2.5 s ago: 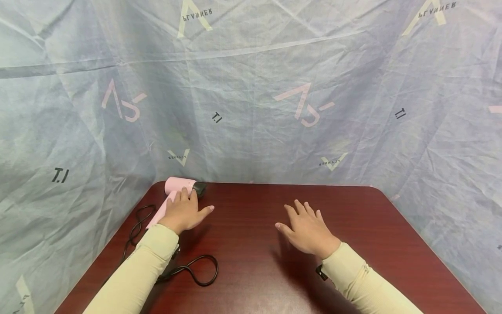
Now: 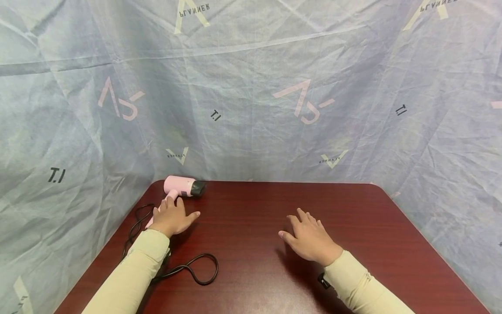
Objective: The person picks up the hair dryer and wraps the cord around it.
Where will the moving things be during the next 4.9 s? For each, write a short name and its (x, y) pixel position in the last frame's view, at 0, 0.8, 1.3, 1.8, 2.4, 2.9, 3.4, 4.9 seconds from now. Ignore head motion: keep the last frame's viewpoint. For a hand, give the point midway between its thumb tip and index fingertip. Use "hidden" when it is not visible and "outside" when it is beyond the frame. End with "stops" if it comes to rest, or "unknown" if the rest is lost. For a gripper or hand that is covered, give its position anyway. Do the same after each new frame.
left hand: (189, 206) (185, 207) (180, 208) (174, 208) (171, 207) (168, 209) (168, 211) (163, 214)
right hand: (285, 225) (287, 227) (287, 229) (287, 231) (287, 232) (286, 233) (286, 235) (286, 238)

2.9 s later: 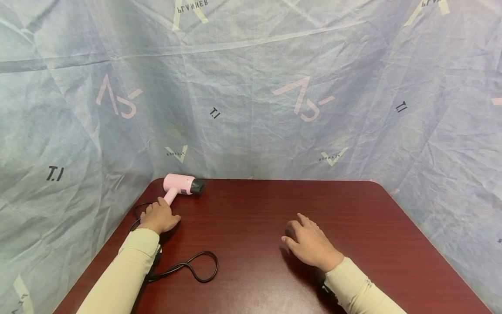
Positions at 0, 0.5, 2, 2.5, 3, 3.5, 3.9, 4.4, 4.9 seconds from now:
pink hair dryer with black cord: (173, 192) (172, 192) (173, 192) (173, 191) (173, 191) (172, 190) (171, 188) (169, 184) (170, 181)

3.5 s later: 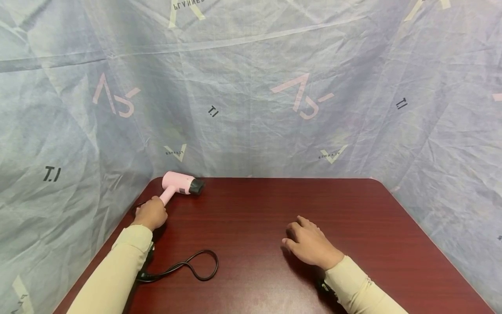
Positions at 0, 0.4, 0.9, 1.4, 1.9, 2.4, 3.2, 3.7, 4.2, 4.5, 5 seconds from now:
pink hair dryer with black cord: (171, 189) (170, 187) (168, 183) (169, 181) (169, 180) (171, 177) (176, 173) (179, 168) (189, 164) (191, 161) (195, 160)
left hand: (159, 209) (158, 208) (158, 205) (159, 202) (160, 199) (164, 194) (175, 193) (181, 189) (194, 185) (198, 183) (206, 181)
right hand: (286, 235) (286, 235) (286, 235) (286, 234) (287, 235) (286, 234) (283, 234) (276, 235) (270, 232) (266, 229) (251, 223)

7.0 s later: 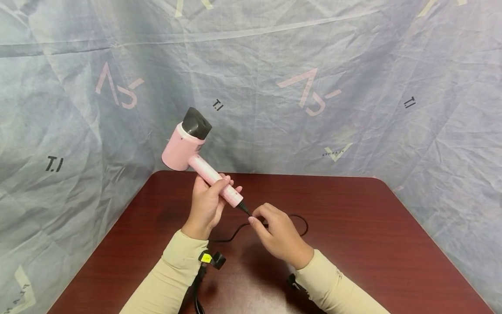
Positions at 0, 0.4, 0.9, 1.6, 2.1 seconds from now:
left hand: (224, 175) (227, 175) (214, 166) (199, 156) (200, 156)
right hand: (251, 221) (256, 217) (262, 214) (264, 213) (267, 212)

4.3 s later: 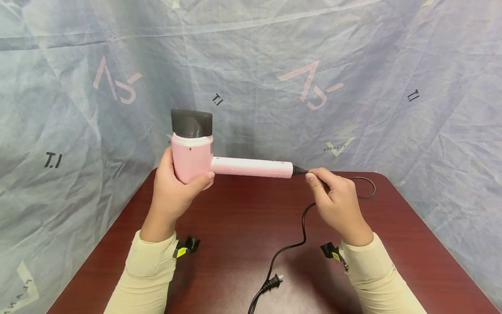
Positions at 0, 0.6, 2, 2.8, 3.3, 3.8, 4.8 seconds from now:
pink hair dryer with black cord: (220, 166) (215, 168) (207, 162) (216, 164) (229, 172) (232, 176) (234, 181)
left hand: (201, 159) (196, 156) (186, 152) (195, 152) (209, 160) (213, 160) (215, 162)
right hand: (307, 178) (304, 180) (323, 169) (298, 183) (298, 199) (297, 210) (293, 211)

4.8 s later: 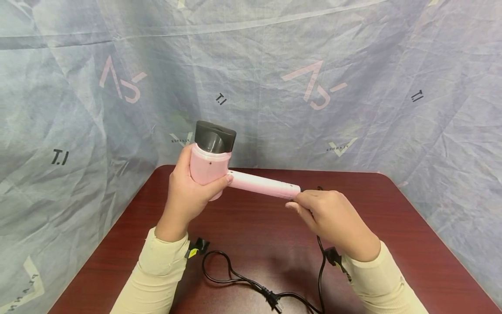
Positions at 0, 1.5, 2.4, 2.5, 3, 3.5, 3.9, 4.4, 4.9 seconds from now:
pink hair dryer with black cord: (238, 180) (239, 194) (241, 193) (242, 193) (240, 186) (233, 176) (228, 171) (223, 167) (213, 160)
left hand: (219, 161) (224, 172) (226, 170) (226, 170) (222, 164) (215, 158) (211, 154) (206, 152) (194, 147)
right hand: (296, 210) (307, 219) (312, 215) (312, 214) (304, 194) (302, 191) (294, 194) (281, 196) (280, 204)

